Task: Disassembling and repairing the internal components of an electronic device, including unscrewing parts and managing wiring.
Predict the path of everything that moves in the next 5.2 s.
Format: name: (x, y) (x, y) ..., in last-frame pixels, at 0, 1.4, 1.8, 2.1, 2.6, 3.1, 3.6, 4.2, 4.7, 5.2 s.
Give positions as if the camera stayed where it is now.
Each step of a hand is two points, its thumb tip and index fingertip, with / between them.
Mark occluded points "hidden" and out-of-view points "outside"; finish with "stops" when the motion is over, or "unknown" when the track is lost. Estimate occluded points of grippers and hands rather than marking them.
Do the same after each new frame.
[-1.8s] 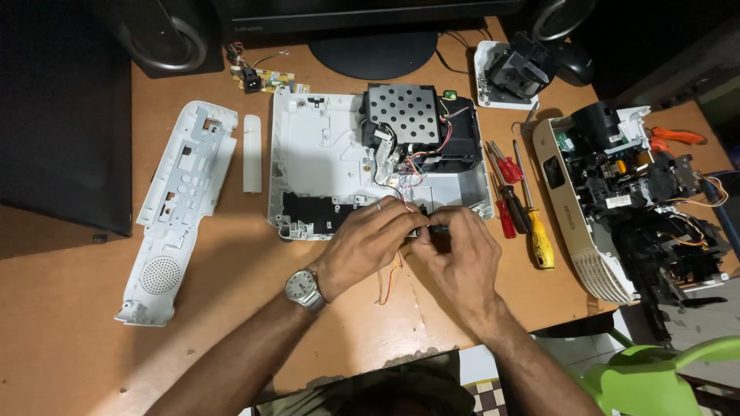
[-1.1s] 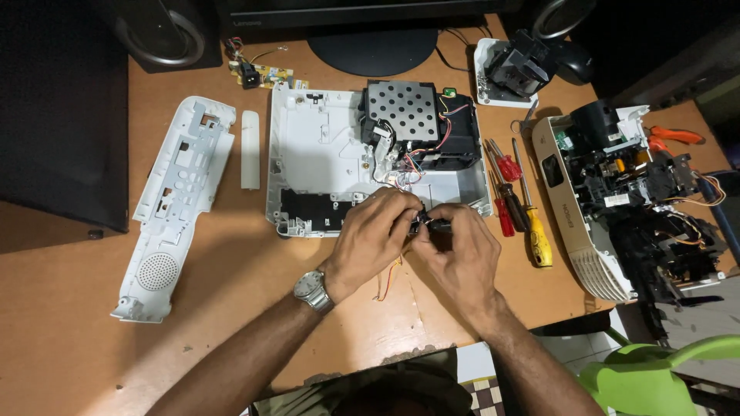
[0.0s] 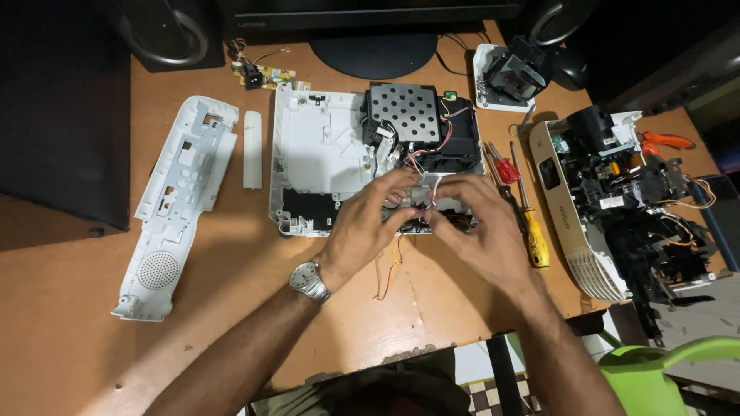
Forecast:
orange and yellow wire: (393, 266) (393, 266) (393, 266) (393, 266) (418, 241) (427, 218) (422, 209) (438, 199) (427, 208) (429, 203)
left hand: (413, 213)/(413, 173) (414, 216)/(415, 206) (414, 217)/(416, 207) (399, 212)/(404, 212) (401, 236)/(408, 237) (408, 231)/(405, 221) (414, 223)/(415, 214) stops
right hand: (431, 216)/(435, 199) (440, 210)/(444, 212) (434, 199)/(436, 191) (463, 205)/(480, 183) (427, 255)/(418, 246) (438, 217)/(435, 218) (432, 207)/(431, 207) (429, 208)/(428, 196) (435, 212)/(434, 215) (435, 201)/(437, 197)

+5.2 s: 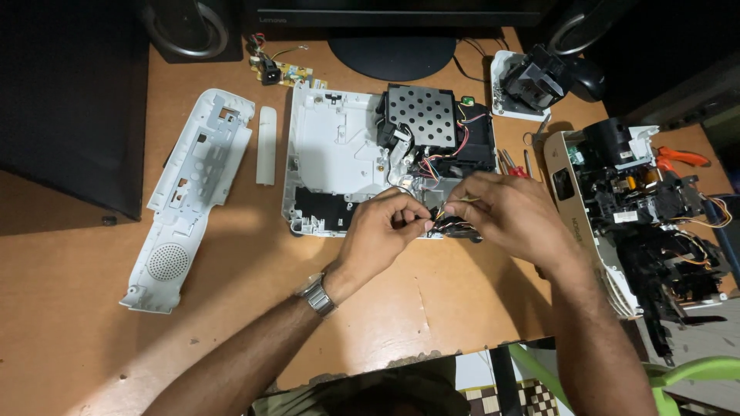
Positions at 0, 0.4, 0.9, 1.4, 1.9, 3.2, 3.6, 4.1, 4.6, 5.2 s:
yellow circuit board with power socket: (284, 73) (284, 73) (284, 73) (284, 73) (284, 73) (284, 73) (284, 73) (285, 75) (280, 63) (307, 53)
orange and yellow wire: (444, 209) (447, 209) (451, 205) (469, 221) stops
left hand: (423, 225)/(426, 216) (418, 221)/(425, 207) (412, 200)/(422, 196) (373, 206)/(380, 205) (378, 237)/(378, 229) (246, 106)/(258, 80) (263, 92)/(279, 56) (271, 84)/(269, 69) (269, 76)/(261, 57) (321, 72)/(292, 45)
right hand: (450, 208)/(452, 204) (457, 209)/(454, 202) (458, 207)/(461, 166) (496, 220)/(509, 175) (507, 256)/(508, 247) (567, 139)/(572, 139) (553, 159)/(558, 151) (537, 159)/(540, 148) (536, 160)/(535, 152) (576, 165)/(590, 157)

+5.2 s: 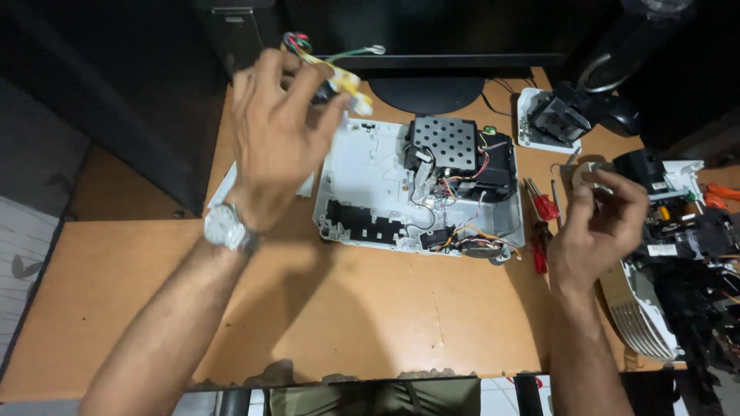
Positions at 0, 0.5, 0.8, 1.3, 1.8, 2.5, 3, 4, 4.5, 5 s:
yellow circuit board with power socket: (339, 79) (392, 194) (393, 203) (399, 200) (388, 205) (352, 202) (372, 219) stops
left hand: (349, 94)/(328, 73) (378, 184)/(365, 166) (371, 195)/(357, 170) (350, 211)/(335, 142) (369, 218)/(369, 194) (329, 217)/(333, 196) (340, 214)/(358, 198) (344, 219)/(361, 195) (341, 215)/(360, 199) (346, 211)/(362, 188)
right hand: (588, 184)/(600, 175) (386, 253)/(417, 195) (406, 228)/(417, 202) (416, 234)/(424, 202) (402, 232)/(409, 197) (401, 257)/(404, 244) (410, 245)/(408, 243) (406, 233)/(404, 226) (404, 239)/(404, 224) (402, 239)/(405, 222)

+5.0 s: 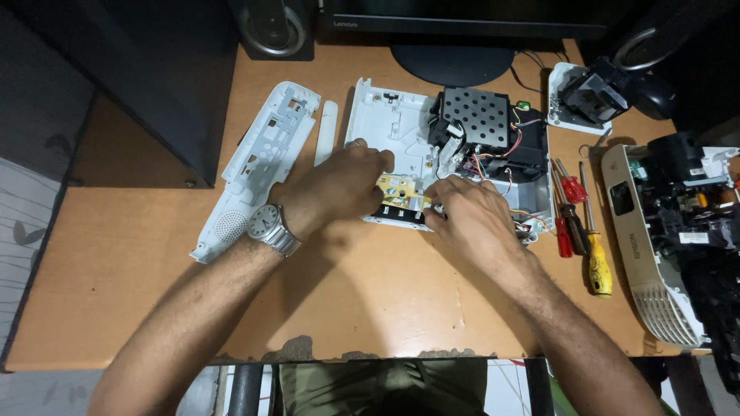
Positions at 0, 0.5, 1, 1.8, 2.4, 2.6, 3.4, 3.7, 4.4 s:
yellow circuit board with power socket: (399, 191) (397, 195) (396, 197) (398, 199) (399, 199) (397, 197) (401, 197) (392, 193) (380, 192)
left hand: (373, 185)/(389, 162) (367, 187)/(384, 171) (367, 180)/(382, 171) (357, 181)/(373, 190) (367, 183)/(370, 195) (365, 185)/(366, 194) (377, 179)/(379, 184) (366, 171)/(379, 168) (348, 175)/(357, 172)
right hand: (429, 216)/(432, 199) (428, 216)/(431, 202) (425, 216)/(429, 198) (431, 211)/(429, 204) (432, 218)/(427, 208) (434, 217)/(431, 203) (429, 221)/(429, 204) (425, 215)/(423, 206) (431, 212)/(426, 217)

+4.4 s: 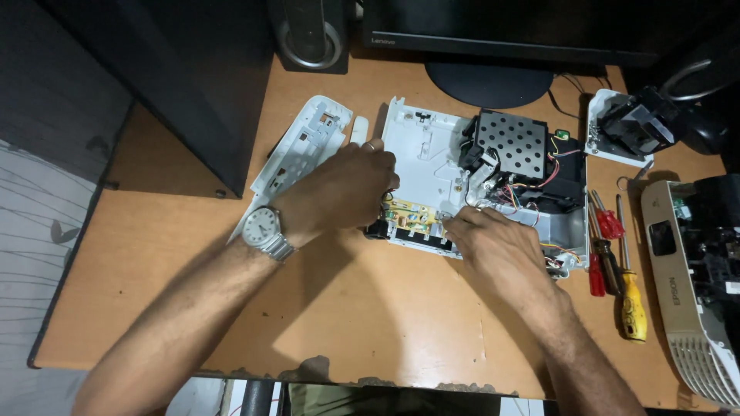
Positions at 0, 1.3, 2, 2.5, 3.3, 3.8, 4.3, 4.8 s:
left hand: (378, 198)/(387, 195) (421, 183)/(411, 193) (419, 201)/(411, 195) (402, 184)/(399, 187) (413, 182)/(402, 190) (400, 176)/(395, 187) (381, 233)/(401, 194) (363, 233)/(396, 214)
right hand: (458, 240)/(452, 243) (459, 239)/(454, 236) (460, 237)/(455, 237) (455, 225)/(453, 217) (430, 208)/(422, 212) (428, 209)/(425, 209) (420, 239)/(421, 219) (423, 236)/(424, 225)

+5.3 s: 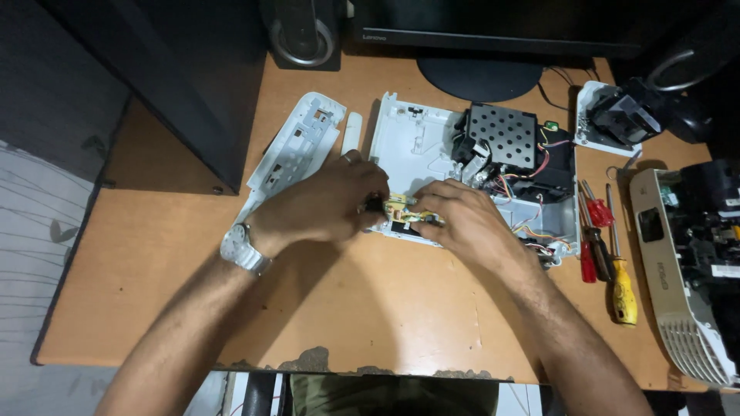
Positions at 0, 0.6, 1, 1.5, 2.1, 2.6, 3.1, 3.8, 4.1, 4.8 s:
yellow circuit board with power socket: (402, 210) (389, 204) (391, 200) (388, 200) (393, 202) (396, 207) (412, 200) (418, 203) (417, 207) (426, 207)
left hand: (377, 217)/(387, 203) (377, 174)/(385, 176) (368, 162)/(381, 163) (370, 155)/(382, 161) (379, 166)/(378, 165) (387, 171)/(387, 171) (394, 171)/(397, 166) (396, 186)/(405, 188) (395, 196)/(401, 196) (387, 222)/(407, 199)
right hand: (416, 227)/(415, 215) (411, 227)/(411, 209) (409, 224)/(410, 205) (411, 222)/(411, 206) (411, 222)/(419, 212) (413, 226)/(411, 215) (450, 201)/(424, 192) (460, 219)/(439, 223) (457, 220)/(449, 217) (453, 218)/(449, 223)

